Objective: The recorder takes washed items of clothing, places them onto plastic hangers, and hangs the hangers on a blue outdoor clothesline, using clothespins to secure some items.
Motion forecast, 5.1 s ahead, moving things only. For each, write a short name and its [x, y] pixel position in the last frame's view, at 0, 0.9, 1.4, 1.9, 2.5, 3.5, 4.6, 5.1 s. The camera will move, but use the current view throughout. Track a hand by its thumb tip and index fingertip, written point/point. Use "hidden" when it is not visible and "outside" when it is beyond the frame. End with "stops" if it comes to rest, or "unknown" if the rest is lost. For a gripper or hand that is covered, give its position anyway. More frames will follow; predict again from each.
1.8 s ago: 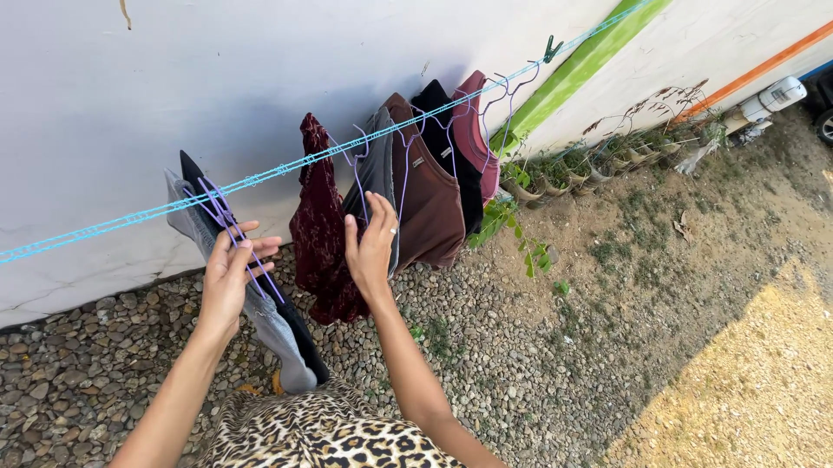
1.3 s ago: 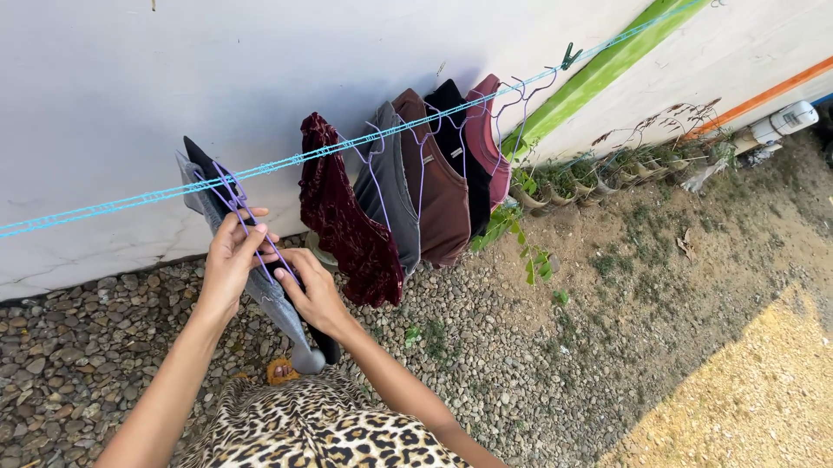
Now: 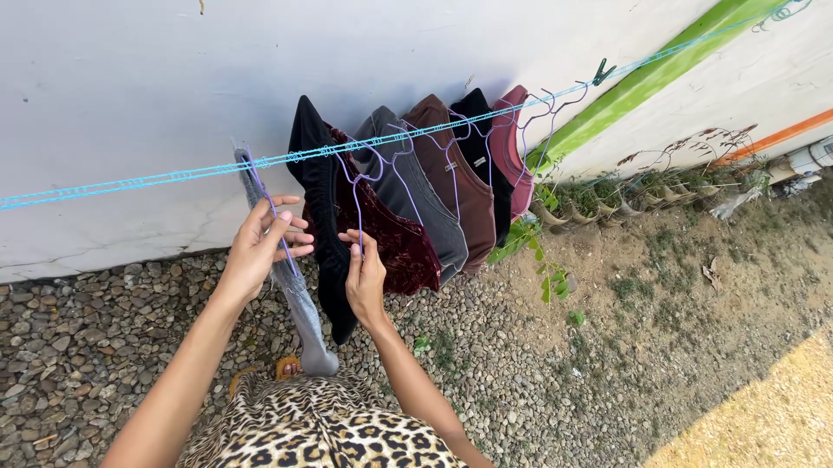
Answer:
light gray shorts on hanger: [289, 276] [274, 279] [285, 258] [287, 270] stops
black shorts on hanger: [325, 227] [321, 239] [354, 236] [337, 218] stops
dark gray top on hanger: [416, 202] [416, 202] [416, 202] [429, 210] [419, 228] stops
brown top on hanger: [458, 182] [458, 182] [458, 182] [458, 182] [458, 182] [458, 182] [495, 163] [517, 155]
black top on hanger: [485, 156] [485, 156] [485, 156] [485, 156] [485, 156] [501, 165] stops
left hand: [286, 213]/[297, 200] [281, 218]/[289, 205] [289, 229]/[271, 198] [300, 253]/[283, 216] [453, 218]/[462, 200] [446, 146]/[463, 110] stops
right hand: [356, 244]/[354, 231] [351, 237]/[350, 219] [387, 245]/[396, 229] [396, 239]/[410, 226] [478, 175]/[485, 164] [527, 152]/[530, 137] [475, 173]/[480, 150] [489, 160]/[497, 139]

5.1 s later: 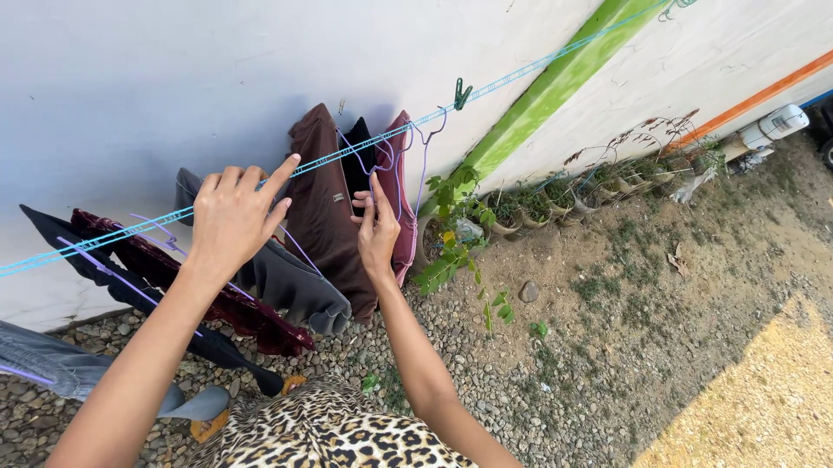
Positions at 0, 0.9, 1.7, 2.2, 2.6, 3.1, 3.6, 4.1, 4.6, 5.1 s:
black shorts on hanger: [143, 292] [143, 292] [143, 292] [143, 292] [143, 292] [143, 292] [143, 292] [143, 292] [180, 284] [240, 264]
maroon velvet garment on hanger: [221, 299] [221, 299] [221, 299] [221, 299] [227, 313] [258, 267] [300, 259] [284, 261] stops
dark gray top on hanger: [286, 276] [271, 269] [295, 253] [322, 244] stops
brown top on hanger: [328, 214] [353, 228] stops
left hand: [285, 199]/[293, 152] [261, 178]/[263, 169] [270, 181]/[267, 177] [229, 185]/[226, 177] [157, 200]/[151, 190] [237, 194]/[218, 200] [242, 199]/[223, 206] [161, 206]/[148, 202] [120, 216]/[74, 195] [132, 215]/[106, 233]
right hand: [368, 198]/[375, 173] [276, 256]/[284, 221] [339, 216]/[329, 206] [286, 248]/[289, 217] [253, 280]/[239, 276] [320, 259]/[310, 253] [319, 238]/[310, 232] [207, 320]/[211, 260] [272, 285]/[254, 276] [287, 269]/[273, 257]

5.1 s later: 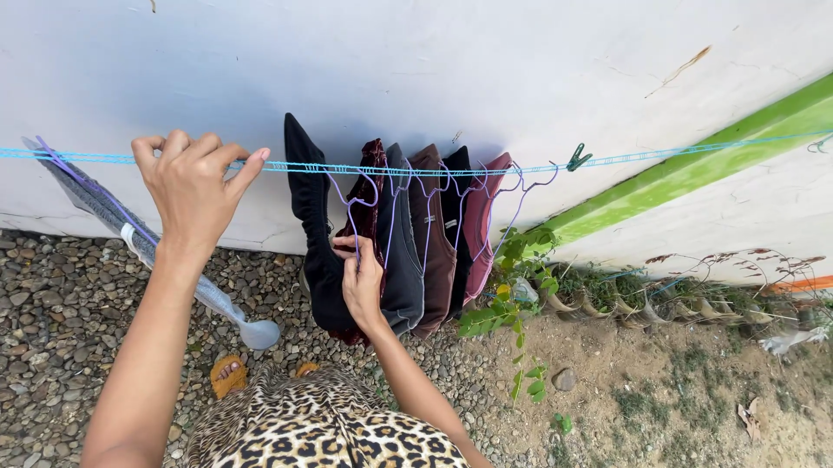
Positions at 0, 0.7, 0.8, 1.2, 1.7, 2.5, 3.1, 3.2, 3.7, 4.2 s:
light gray shorts on hanger: [143, 243] [130, 260] [130, 265] [147, 233] [251, 249] [250, 251] [274, 268] stops
black shorts on hanger: [319, 234] [295, 251] stops
left hand: [262, 157]/[236, 165] [58, 145]/[42, 112] [47, 142]/[23, 110] [56, 153]/[48, 140] [48, 155]/[41, 146] [61, 159]/[53, 149] [9, 212]/outside outside outside outside
right hand: [354, 255]/[347, 240] [175, 289]/[192, 231] [190, 274]/[177, 247] [260, 279]/[259, 266] [295, 280]/[297, 267] [295, 264]/[301, 249] [127, 247]/[108, 243] [50, 252]/[28, 248] [84, 405]/[82, 401] outside

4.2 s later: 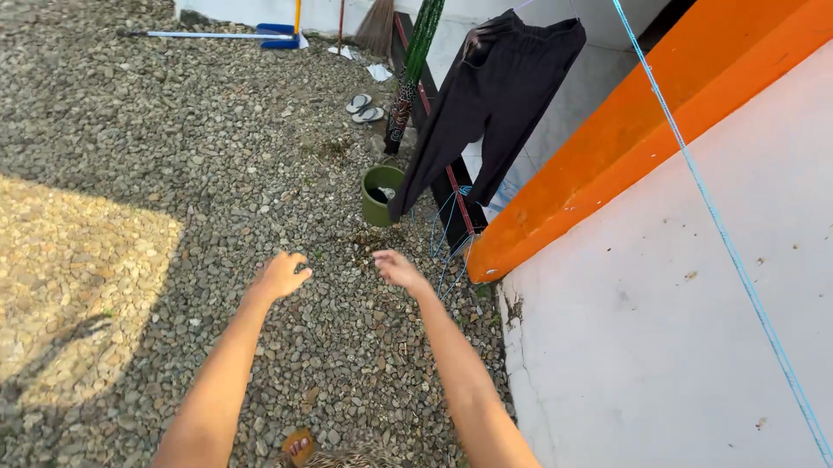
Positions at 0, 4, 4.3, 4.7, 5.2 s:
black pants on hanger: [495, 97] outside outside outside outside
right hand: [377, 262]/[373, 255] outside outside outside outside

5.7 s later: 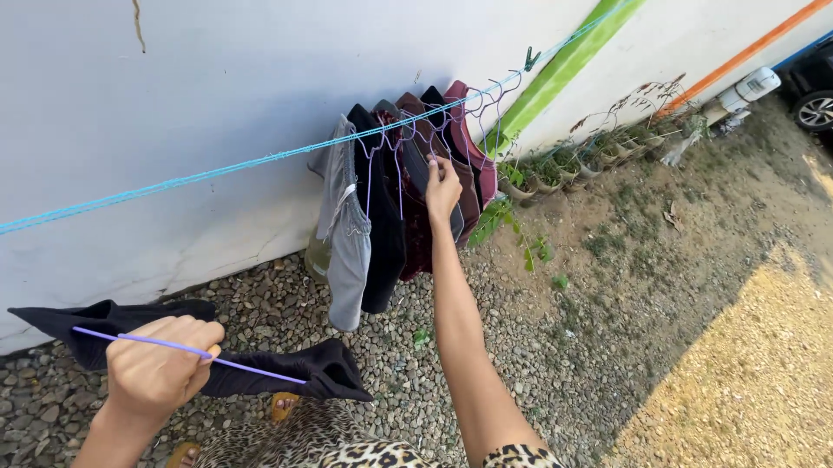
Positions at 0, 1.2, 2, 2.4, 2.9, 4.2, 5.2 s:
maroon velvet garment on hanger: [410, 208] [324, 383] [281, 259] [288, 248] [283, 236] [302, 284] [302, 284]
black pants on hanger: [215, 358] [201, 361] [186, 363] [182, 368] [186, 362] [254, 345] [264, 324]
left hand: [218, 333]/[213, 329] [218, 301]/[214, 298] [206, 308]/[201, 303] [206, 310]/[197, 307] [212, 315]/[205, 311] [232, 182]/[226, 163] [251, 195]/[229, 201]
right hand: [434, 160]/[433, 157] [404, 302]/[406, 291] [338, 209]/[336, 201] [341, 209]/[343, 201] [342, 202]/[344, 194] [290, 317]/[282, 300] [296, 288]/[288, 270]

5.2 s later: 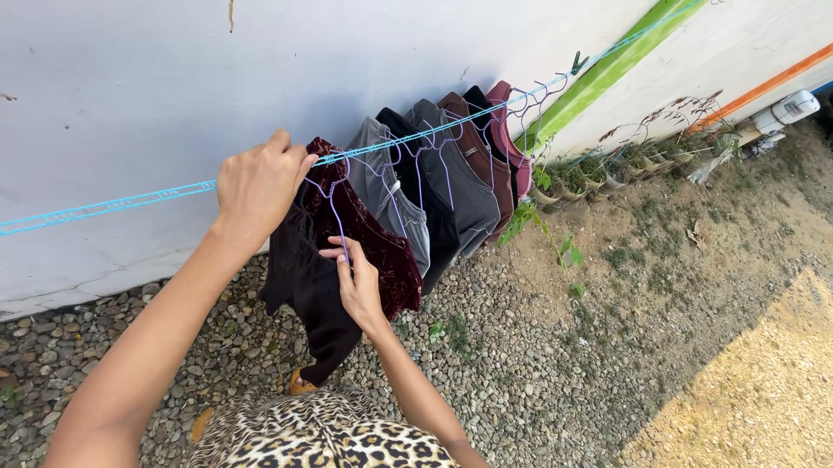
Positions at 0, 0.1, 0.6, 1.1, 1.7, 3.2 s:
black pants on hanger: [310, 286] [307, 285] [316, 267] [312, 258] [221, 333] [144, 306]
left hand: [313, 159]/[293, 164] [312, 158]/[292, 165] [311, 166]/[291, 171] [73, 184]/[30, 193] [98, 190]/[74, 207] outside
right hand: [342, 253]/[335, 236] [341, 250]/[334, 235] [343, 250]/[337, 238] [342, 247]/[330, 236] [252, 299]/[230, 290] outside

